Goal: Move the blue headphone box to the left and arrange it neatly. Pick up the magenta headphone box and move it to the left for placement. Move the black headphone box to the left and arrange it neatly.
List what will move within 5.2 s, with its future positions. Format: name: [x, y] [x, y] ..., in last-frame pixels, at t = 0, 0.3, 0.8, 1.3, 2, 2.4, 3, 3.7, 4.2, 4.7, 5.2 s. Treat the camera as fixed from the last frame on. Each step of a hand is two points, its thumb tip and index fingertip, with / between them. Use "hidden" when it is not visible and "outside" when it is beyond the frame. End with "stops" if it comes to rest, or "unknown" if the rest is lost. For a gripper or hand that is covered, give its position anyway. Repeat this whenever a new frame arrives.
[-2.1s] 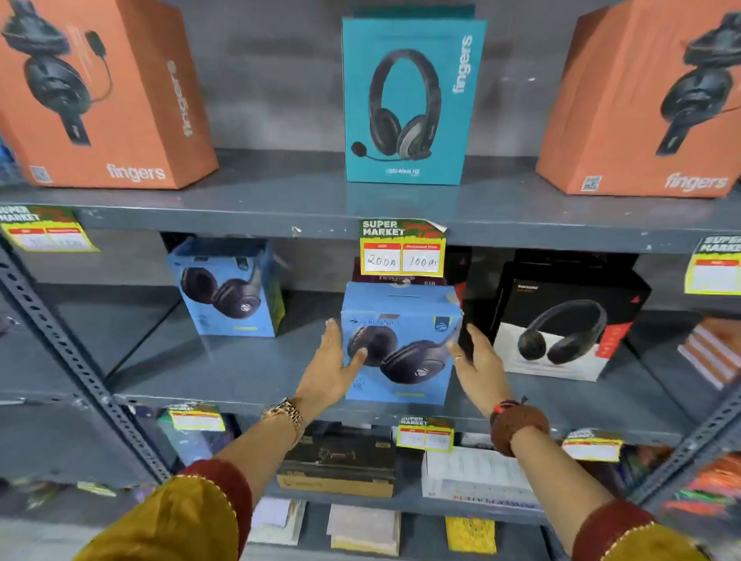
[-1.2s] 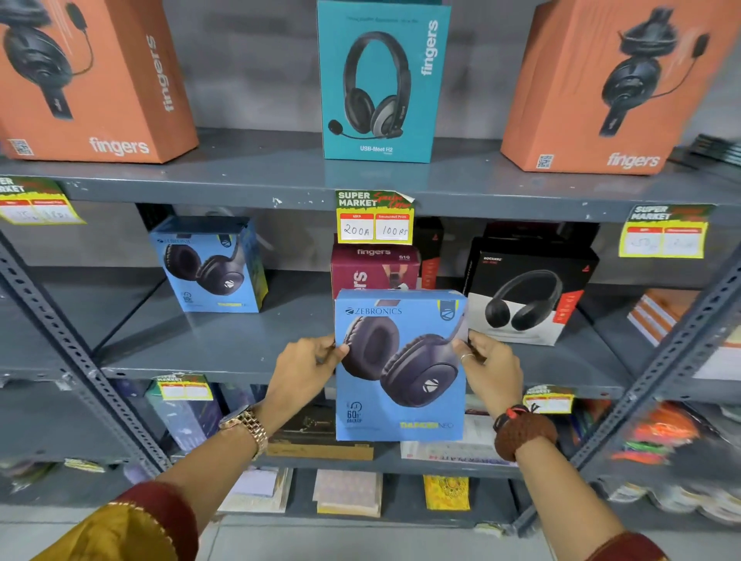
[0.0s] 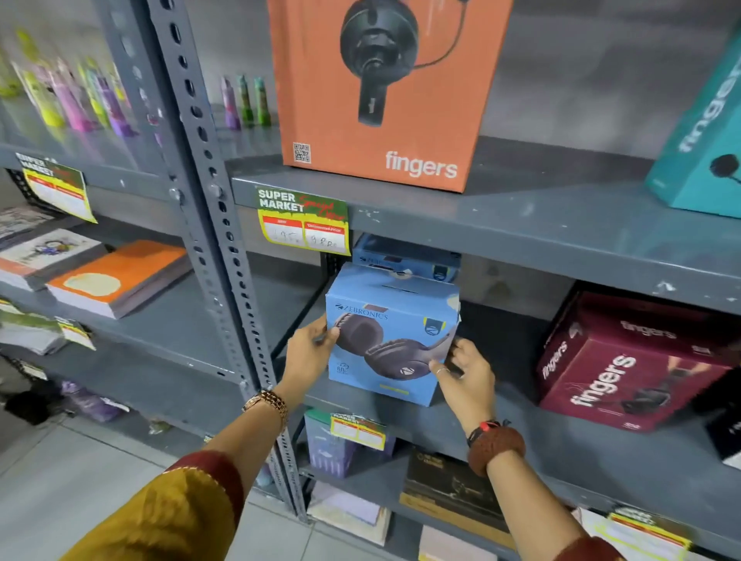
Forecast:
magenta Fingers headphone box: [631, 368] [631, 368] [631, 368] [640, 381] [691, 480] [612, 446] [523, 363] [505, 362] stops
black and white headphone box: [727, 428] [727, 428] [727, 428] [727, 428] [727, 428] [727, 428] [727, 428] [727, 428] [716, 410] outside outside
left hand: [337, 326]/[339, 310] [343, 326]/[345, 309] [416, 411]/[409, 394] [595, 380]/[575, 354] [597, 435]/[604, 408] [538, 425]/[539, 392] [489, 404]/[481, 361] [680, 468]/[670, 435] outside outside outside
right hand: [433, 364]/[445, 340] [437, 367]/[449, 338] [601, 457]/[603, 425] [689, 407]/[701, 379] outside [697, 477]/[693, 426] [569, 413]/[581, 366] outside outside outside outside

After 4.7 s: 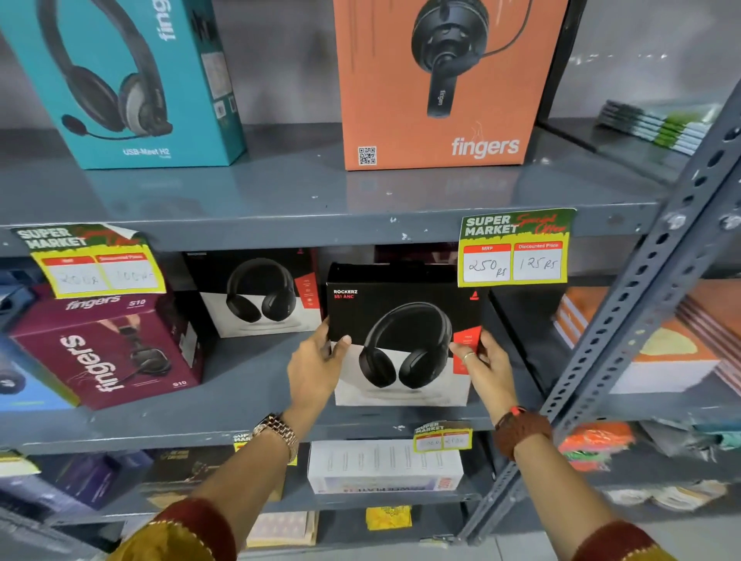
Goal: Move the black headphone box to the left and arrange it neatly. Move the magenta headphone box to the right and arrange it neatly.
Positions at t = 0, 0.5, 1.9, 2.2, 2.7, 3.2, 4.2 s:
magenta Fingers headphone box: [112, 347] [112, 347] [129, 339] [104, 363] [207, 428] [418, 353] [428, 331]
black and white headphone box: [403, 338] [324, 375] [261, 330] stops
left hand: [345, 334]/[333, 314] [236, 377]/[237, 349] outside/[26, 343] outside [48, 520]/[117, 466] [396, 351]/[399, 346] [356, 339]/[344, 329]
right hand: [449, 345]/[457, 335] [365, 386]/[370, 372] [85, 359]/[163, 311] [90, 394]/[129, 335] [266, 473]/[267, 396] [500, 394]/[499, 340] [499, 360]/[511, 310]

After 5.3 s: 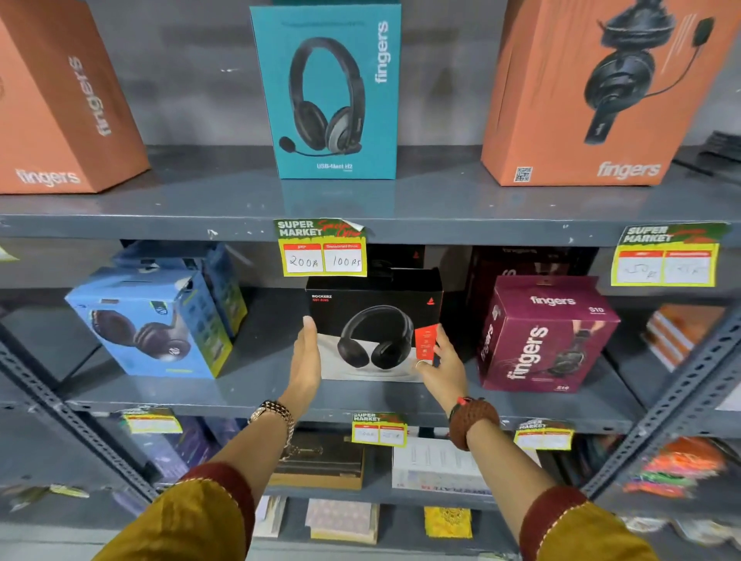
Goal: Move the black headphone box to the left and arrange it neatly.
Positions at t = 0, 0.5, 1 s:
left hand: [307, 316]/[307, 323] [291, 326]/[295, 334] [110, 341]/[129, 350]
right hand: [415, 363]/[436, 325] [405, 378]/[422, 350] [244, 388]/[265, 355]

